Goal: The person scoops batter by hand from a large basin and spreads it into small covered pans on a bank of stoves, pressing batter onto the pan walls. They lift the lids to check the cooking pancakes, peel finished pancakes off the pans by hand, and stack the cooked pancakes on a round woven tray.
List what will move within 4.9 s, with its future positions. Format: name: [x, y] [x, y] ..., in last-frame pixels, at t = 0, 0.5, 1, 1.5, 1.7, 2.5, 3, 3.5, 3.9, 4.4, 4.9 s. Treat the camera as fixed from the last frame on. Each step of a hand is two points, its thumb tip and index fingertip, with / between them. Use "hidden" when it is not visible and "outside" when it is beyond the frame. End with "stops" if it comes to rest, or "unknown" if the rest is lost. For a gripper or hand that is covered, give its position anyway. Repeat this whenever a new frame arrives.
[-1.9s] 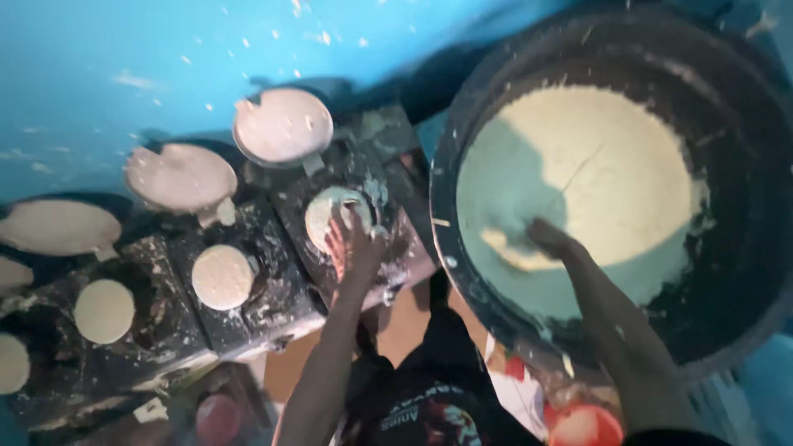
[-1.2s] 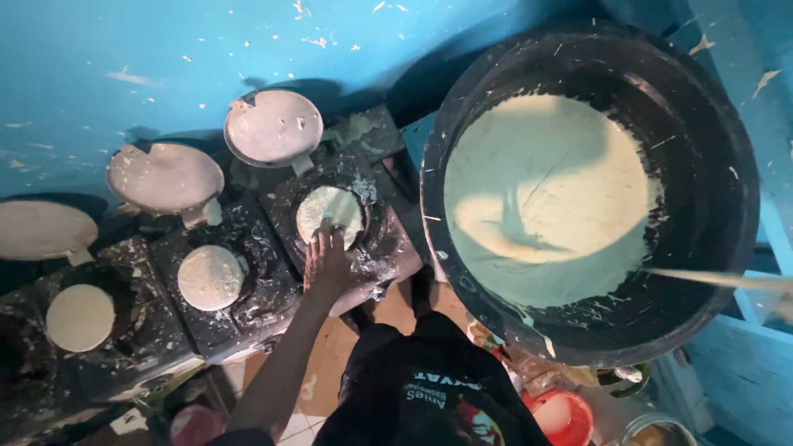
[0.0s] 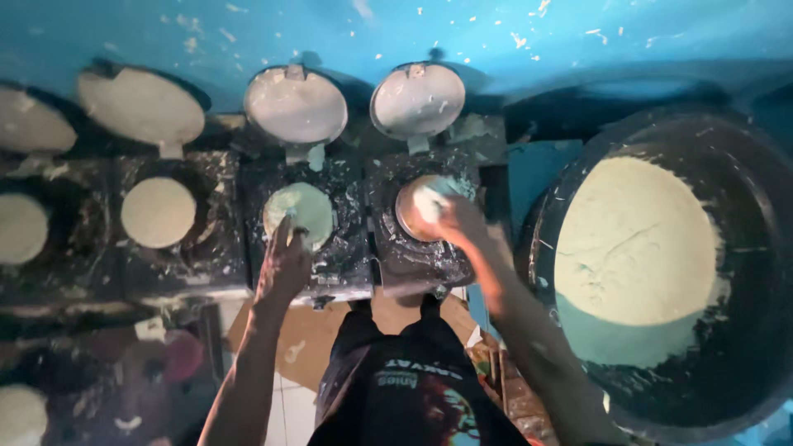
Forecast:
lump of sticky dough: [432, 201] [458, 186] [440, 197] [487, 186] [491, 190] [324, 228] [152, 220] [175, 217] [173, 210] [215, 165] [119, 169]
stack of thin pancakes: [159, 212] [159, 212] [159, 212] [159, 212] [158, 212] [51, 175] outside outside outside outside outside
left hand: [308, 252]/[302, 228] [315, 249]/[302, 219] [316, 261]/[305, 233] [268, 245]/[255, 225] [204, 253]/[179, 225] [37, 187]/[37, 172] [16, 235]/[0, 214] [35, 254]/[23, 236] [33, 209]/[6, 205] [52, 210]/outside outside
right hand: [434, 214]/[436, 196] [422, 215]/[432, 198] [438, 199]/[441, 186] [491, 183]/[492, 171] [507, 174]/[506, 164] [328, 210]/[322, 200] [144, 235]/[129, 219] [168, 217]/[160, 204] [174, 215]/[167, 204] [216, 156]/[210, 151] [108, 161]/[105, 161]

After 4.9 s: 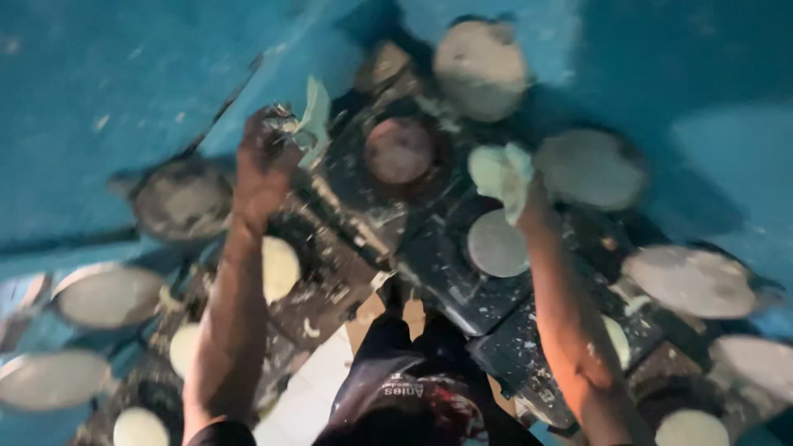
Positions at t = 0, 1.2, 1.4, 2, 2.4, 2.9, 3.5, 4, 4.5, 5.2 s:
lump of sticky dough: [502, 176] [433, 131] [405, 138] [489, 84] [466, 133] [259, 261] [275, 247] [266, 264] [293, 202] [251, 281]
stack of thin pancakes: [313, 121] [253, 266] [243, 270] [263, 267] [251, 263] [166, 363] [171, 353] [185, 352] [188, 351] [39, 412]
left hand: [305, 155]/[292, 127] [290, 304]/[276, 268] [262, 308]/[254, 282] [315, 277]/[279, 264] [261, 274]/[248, 257] [202, 364]/[184, 350] [212, 370]/[194, 349] [230, 376]/[211, 355] [232, 385]/[215, 357] [82, 423]/[62, 417]
right hand: [505, 165]/[498, 159] [421, 140]/[437, 133] [407, 144]/[419, 133] [469, 88]/[477, 84] [474, 108]/[463, 100] [257, 263]/[242, 258] [270, 268]/[261, 247] [259, 267]/[250, 246] [276, 195]/[280, 183] [236, 274]/[231, 275]

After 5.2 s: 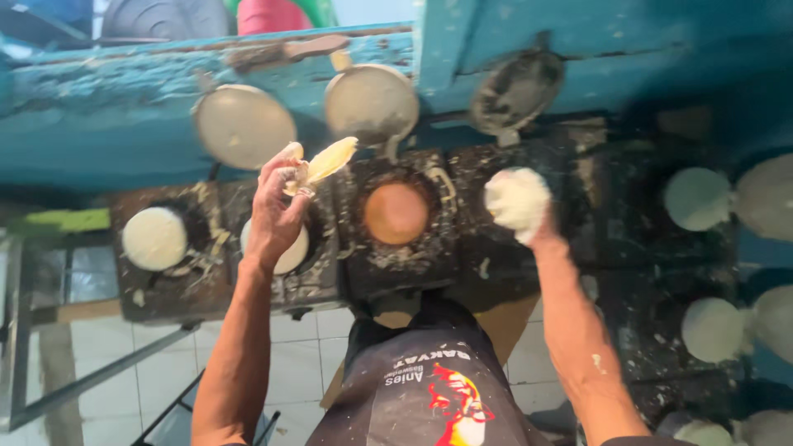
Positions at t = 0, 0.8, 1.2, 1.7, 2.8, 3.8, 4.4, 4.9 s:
lump of sticky dough: [517, 201] [399, 196] [421, 197] [385, 209] [287, 229] [284, 225] [287, 238] [360, 194]
stack of thin pancakes: [327, 161] [277, 234] [273, 234] [273, 232] [104, 194] [149, 233] stops
left hand: [308, 196]/[303, 177] [304, 274]/[288, 251] [305, 267]/[288, 249] [303, 261]/[286, 241] [145, 236]/[128, 216] [183, 276]/[168, 249] [192, 275]/[172, 249] [195, 274]/[173, 249]
right hand: [512, 186]/[499, 182] [377, 205]/[384, 171] [398, 190]/[408, 169] [390, 198]/[382, 187] [284, 239]/[273, 225] [267, 244]/[273, 209] [263, 236]/[260, 219] [352, 192]/[361, 175]

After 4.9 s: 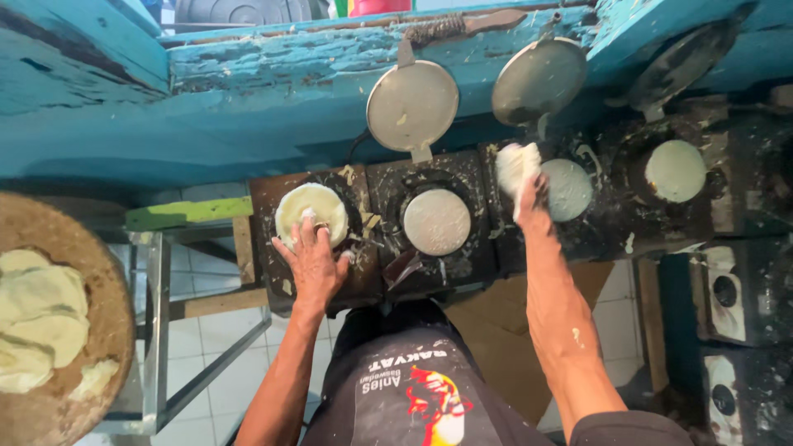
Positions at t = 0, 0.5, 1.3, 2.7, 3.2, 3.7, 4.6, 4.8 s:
lump of sticky dough: [517, 171] [486, 202] [296, 268] [334, 210] [335, 228] [410, 184] outside outside
stack of thin pancakes: [311, 216] [301, 210] outside outside outside outside hidden hidden
left hand: [348, 257]/[327, 232] [323, 233]/[311, 218] outside [243, 233]/[285, 229] [236, 232]/[280, 230] [236, 239]/[272, 233] [370, 354]/[381, 345] [387, 353]/[393, 342]
right hand: [515, 168]/[513, 152] [508, 172]/[483, 161] [302, 234]/[273, 237] [309, 234]/[322, 204] [317, 221]/[327, 195] [380, 181]/[394, 165] outside/[561, 445] outside

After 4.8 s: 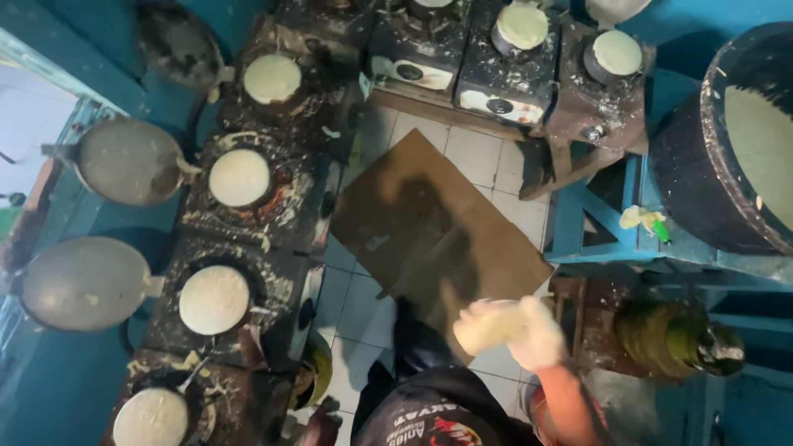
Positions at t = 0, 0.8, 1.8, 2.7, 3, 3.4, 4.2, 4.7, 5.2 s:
lump of sticky dough: [506, 327] hidden [709, 184] [774, 216] outside outside [792, 155] [763, 104] [627, 75]
thin round pancake: [617, 52] [617, 52] [617, 52] [617, 52] [617, 52] [617, 52] [620, 50] [612, 64] outside
left hand: [338, 394]/[338, 381] [491, 193]/[489, 190] [602, 107]/[600, 100] [720, 157]/[737, 151] [710, 160]/[725, 154] [643, 88]/[638, 73] [626, 72]/[629, 34] [621, 97]/[618, 68] [544, 15]/outside
right hand: [535, 290]/[498, 291] outside [703, 178]/[713, 176] unknown

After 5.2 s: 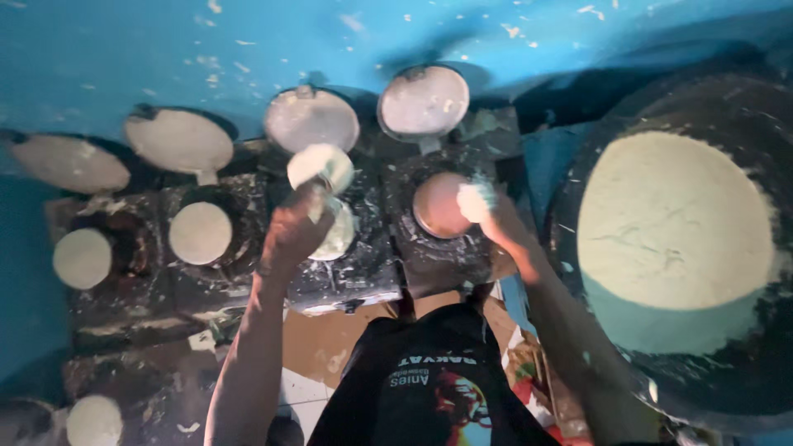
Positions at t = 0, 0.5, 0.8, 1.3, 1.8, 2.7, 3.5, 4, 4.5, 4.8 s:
lump of sticky dough: [475, 202] [461, 186] [464, 194] [474, 184] [525, 166] [323, 215] [370, 204] [344, 219] [349, 206] [372, 205]
thin round pancake: [330, 230] [325, 227] [327, 224] [325, 225] [323, 228] [176, 206] [218, 228] stops
thin round pancake: [320, 168] [324, 225] [325, 222] [325, 224] [323, 227] [171, 205] [212, 228] stops
left hand: [329, 210]/[322, 188] [343, 263]/[329, 233] [339, 251]/[330, 226] [340, 257]/[331, 232] [339, 263]/[328, 236] [197, 231]/[192, 208] [225, 265]/[225, 239] [225, 260]/[223, 236] [214, 270]/[221, 241] [214, 275]/[216, 243]
right hand: [473, 193]/[463, 188] [426, 205]/[438, 186] [442, 205]/[454, 188] [452, 194]/[463, 175] [513, 174]/[524, 161] [313, 225]/[306, 208] [349, 223]/[361, 203] [324, 230]/[335, 207] [338, 221]/[346, 197] [362, 201]/[374, 183]

